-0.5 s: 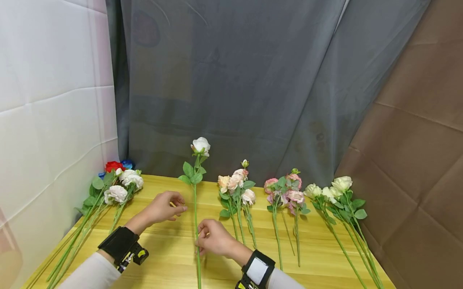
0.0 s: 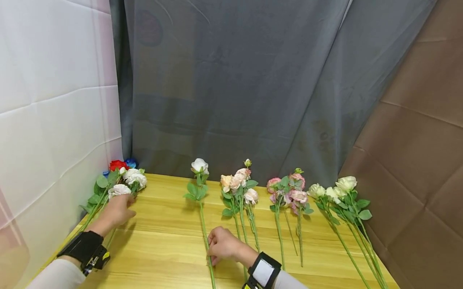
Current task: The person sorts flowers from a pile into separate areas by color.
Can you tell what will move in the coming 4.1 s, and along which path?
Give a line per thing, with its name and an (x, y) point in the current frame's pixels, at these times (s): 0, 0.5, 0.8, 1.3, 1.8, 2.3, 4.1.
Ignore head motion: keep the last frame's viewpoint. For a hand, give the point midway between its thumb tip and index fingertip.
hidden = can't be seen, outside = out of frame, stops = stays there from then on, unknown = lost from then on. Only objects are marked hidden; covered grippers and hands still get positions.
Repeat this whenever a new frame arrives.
white rose with leafy stem: (200, 197) (199, 201) (197, 208) stops
white double-bloom flower stem: (134, 188) (131, 195) (130, 195) (134, 189) (146, 178) (175, 180) (209, 195)
left hand: (139, 209) (119, 224) (119, 224) (124, 220) (146, 213) (176, 213) (157, 213)
right hand: (212, 250) (215, 247) (215, 245) (221, 237) (213, 227) (195, 228) (226, 235)

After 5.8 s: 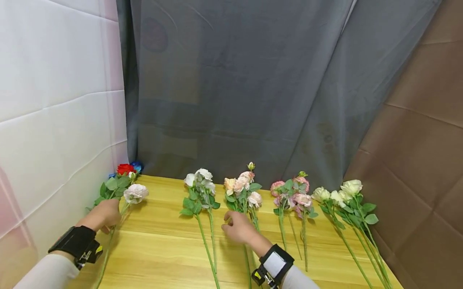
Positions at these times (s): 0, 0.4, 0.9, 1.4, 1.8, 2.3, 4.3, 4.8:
pale pink flower with bud: (128, 203) (149, 195) (177, 188) (191, 187) (193, 184) (206, 176) (248, 194) (249, 194)
left hand: (124, 217) (146, 212) (181, 205) (195, 202) (198, 199) (177, 198) unknown
right hand: (228, 223) (224, 219) (198, 231) (195, 232) (197, 231) (211, 220) (258, 226) (256, 222)

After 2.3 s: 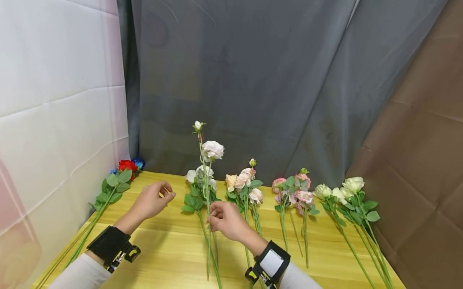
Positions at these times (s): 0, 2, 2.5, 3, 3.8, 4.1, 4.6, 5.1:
pale pink flower with bud: (207, 173) (249, 191) stops
red rose: (119, 181) hidden hidden (133, 174) (160, 192) stops
dark blue rose: (137, 165) (137, 165) (137, 165) (137, 165) (137, 165) (137, 165) (137, 165) (122, 181)
right hand: (212, 216) (259, 223) (258, 219) (263, 208) (250, 208) (239, 215) (202, 224) (162, 230)

